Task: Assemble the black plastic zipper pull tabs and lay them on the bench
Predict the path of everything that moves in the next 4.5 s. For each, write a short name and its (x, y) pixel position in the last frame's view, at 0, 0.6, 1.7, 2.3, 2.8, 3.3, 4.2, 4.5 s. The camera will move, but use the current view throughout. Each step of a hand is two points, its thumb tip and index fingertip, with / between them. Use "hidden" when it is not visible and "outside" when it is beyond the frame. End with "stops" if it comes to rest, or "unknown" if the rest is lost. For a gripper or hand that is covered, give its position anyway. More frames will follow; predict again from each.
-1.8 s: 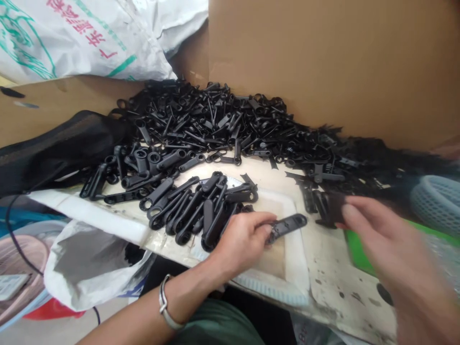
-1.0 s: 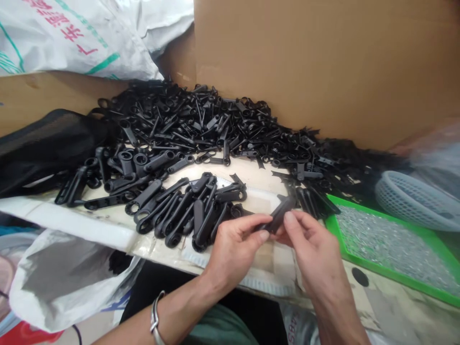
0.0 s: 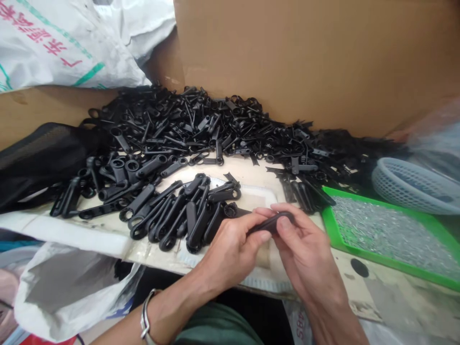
black pull tab body with ring: (269, 225) (265, 231) (266, 215) (297, 239) (297, 245) (275, 224) (245, 214) (260, 215)
black forked tab cover: (275, 221) (272, 228) (271, 209) (295, 237) (296, 243) (270, 224) (244, 213) (260, 214)
black forked tab cover: (232, 180) (232, 180) (232, 180) (232, 180) (232, 180) (232, 180) (233, 177) (330, 195)
left hand: (271, 233)/(281, 224) (274, 236)/(286, 229) (278, 216)/(285, 204) (278, 236)/(281, 232) (272, 240)/(279, 242) (268, 222)/(267, 243) (226, 210)/(228, 205) (250, 202)/(249, 208)
right hand: (276, 214)/(272, 207) (272, 226)/(269, 218) (265, 227)/(274, 216) (289, 235)/(290, 223) (284, 238)/(287, 240) (292, 217)/(286, 204) (241, 182)/(237, 188) (342, 183)/(333, 185)

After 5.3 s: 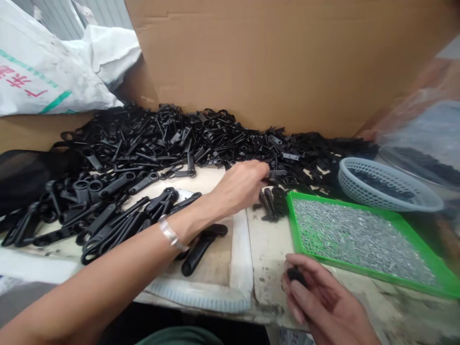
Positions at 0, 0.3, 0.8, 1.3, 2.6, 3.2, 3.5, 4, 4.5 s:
black forked tab cover: (297, 279) (286, 269) (229, 250) (221, 256) (229, 237) (215, 222) stops
black pull tab body with ring: (269, 179) (241, 251) (215, 265) (211, 267) (225, 243) hidden hidden hidden hidden
black forked tab cover: hidden hidden hidden hidden hidden hidden (263, 169) (230, 182) (294, 220)
left hand: (261, 184)/(262, 188) (245, 236)/(247, 246) (221, 241)/(233, 266) (215, 244)/(225, 262) (205, 260)/(223, 238) (209, 249)/(215, 239) (208, 245)/(216, 239) (203, 243)/(210, 239) (235, 206)/(240, 211)
right hand: (291, 274)/(288, 258) (281, 255)/(274, 246) (228, 233)/(228, 226) (220, 233)/(223, 224) (239, 221)/(240, 211) (227, 185)/(233, 183) (262, 172)/(264, 166) (232, 182)/(223, 175) (291, 216)/(298, 196)

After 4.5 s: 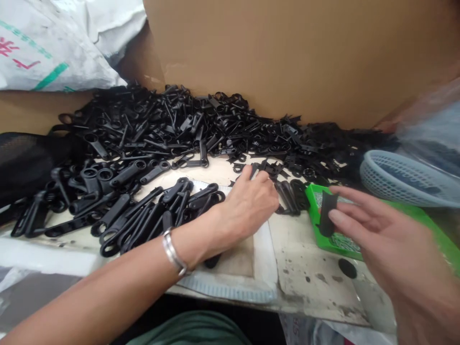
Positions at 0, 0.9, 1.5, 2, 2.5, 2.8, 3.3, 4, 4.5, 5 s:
black forked tab cover: (328, 214) (309, 247) (273, 230) (269, 225) (289, 234) (291, 237) (270, 232) (267, 232) (270, 232) (273, 245)
black pull tab body with ring: (254, 173) (275, 235) (268, 242) (259, 241) (267, 242) (265, 240) (264, 240) (264, 238) (266, 239) (270, 248)
left hand: (262, 197)/(264, 202) (275, 228)/(280, 223) (272, 236)/(280, 229) (267, 236)/(273, 224) (277, 262)/(279, 226) (278, 257)/(277, 224) (276, 256)/(278, 225) (266, 247)/(279, 225) (272, 254)/(281, 237) (269, 265)/(285, 246)
right hand: (328, 210)/(330, 189) (325, 248)/(330, 246) (278, 232)/(286, 236) (274, 226)/(280, 235) (295, 233)/(299, 241) (295, 242)/(303, 246) (273, 233)/(278, 242) (268, 232)/(272, 208) (263, 230)/(263, 215) (266, 248)/(266, 232)

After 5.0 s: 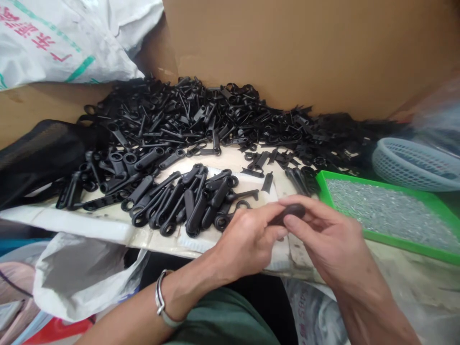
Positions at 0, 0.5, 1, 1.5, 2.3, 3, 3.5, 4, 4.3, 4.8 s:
black forked tab cover: (287, 214) (275, 216) (272, 201) (295, 228) (297, 229) (287, 226) (292, 230) (292, 227) (294, 234) (287, 225)
black pull tab body with ring: (285, 217) (273, 224) (274, 208) (294, 230) (297, 232) (288, 230) (293, 233) (293, 230) (296, 239) (289, 230)
left hand: (284, 231)/(298, 216) (293, 226)/(296, 219) (279, 209)/(277, 196) (291, 234)/(282, 245) (282, 240)/(296, 238) (293, 234)/(288, 248) (296, 241)/(290, 261) (280, 243)/(295, 243) (272, 249)/(288, 239) (284, 236)/(293, 235)
right hand: (282, 216)/(281, 202) (273, 203)/(270, 196) (270, 221)/(275, 211) (301, 236)/(294, 212) (281, 230)/(283, 226) (294, 206)/(289, 220) (309, 206)/(285, 224) (280, 229)/(281, 223) (282, 233)/(282, 228) (280, 228)/(278, 211)

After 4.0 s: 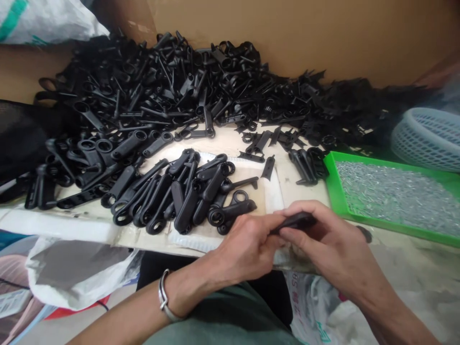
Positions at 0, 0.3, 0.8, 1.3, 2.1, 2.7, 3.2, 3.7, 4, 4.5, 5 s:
black forked tab cover: (295, 220) (295, 227) (289, 219) (245, 208) (240, 218) hidden hidden hidden hidden hidden hidden
black pull tab body with ring: (295, 222) (297, 231) (290, 222) (254, 210) (258, 214) (258, 214) (258, 214) (258, 214) (258, 214) hidden hidden
black forked tab cover: (268, 168) (268, 168) (268, 168) (264, 167) (373, 235) (346, 203) (318, 199) (306, 186) (304, 190) (275, 171) (283, 179)
black pull tab body with ring: hidden hidden hidden hidden (313, 161) (284, 181) (273, 174) (269, 179) (266, 180) (272, 177) (280, 182)
left hand: (280, 239)/(297, 238) (271, 243)/(289, 232) (286, 233)/(295, 230) (249, 215)/(253, 206) (308, 159)/(301, 166) (288, 197)/(285, 167) (275, 169)/(279, 163) (273, 179)/(275, 167) (272, 193)/(277, 170) (285, 184)/(287, 161) (281, 193)/(298, 172)
right hand: (281, 225)/(282, 218) (282, 227)/(284, 223) (281, 222)/(279, 202) (277, 170)/(262, 171) (359, 238)/(355, 214) (344, 200)/(336, 192) (330, 203)/(334, 188) (317, 188)/(325, 188) (309, 198)/(320, 193) (280, 189)/(287, 189) (288, 175)/(293, 151)

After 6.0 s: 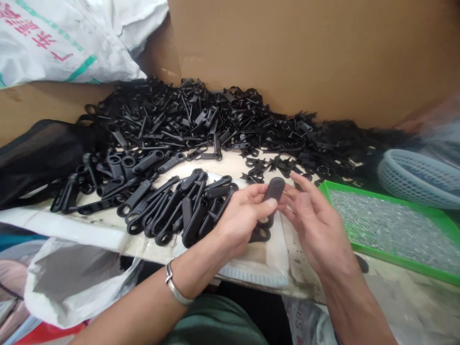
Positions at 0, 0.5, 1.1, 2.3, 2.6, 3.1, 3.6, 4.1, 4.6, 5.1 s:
black forked tab cover: (272, 196) (300, 239) (297, 227) hidden hidden hidden hidden hidden hidden hidden
black pull tab body with ring: (270, 202) (300, 242) (297, 229) hidden hidden hidden hidden hidden hidden hidden
black pull tab body with ring: hidden hidden hidden (255, 234) (275, 225) (246, 207) (275, 210) (271, 211) (261, 212) (264, 215)
black forked tab cover: hidden hidden hidden hidden hidden (272, 163) (324, 209) (297, 214) (267, 202) (265, 203)
left hand: (280, 201)/(282, 192) (292, 239)/(294, 240) (277, 240)/(293, 233) (261, 208)/(265, 194) (273, 228)/(275, 234) (249, 196)/(256, 199) (283, 213)/(283, 199) (281, 211)/(285, 201) (273, 214)/(278, 200) (291, 225)/(282, 198)
right hand: (295, 192)/(291, 182) (303, 245)/(293, 234) (281, 227)/(287, 226) (325, 202)/(309, 194) (289, 189)/(283, 194) (270, 162)/(274, 156) (316, 209)/(304, 198) (305, 222)/(301, 208) (269, 209)/(266, 191) (279, 236)/(270, 198)

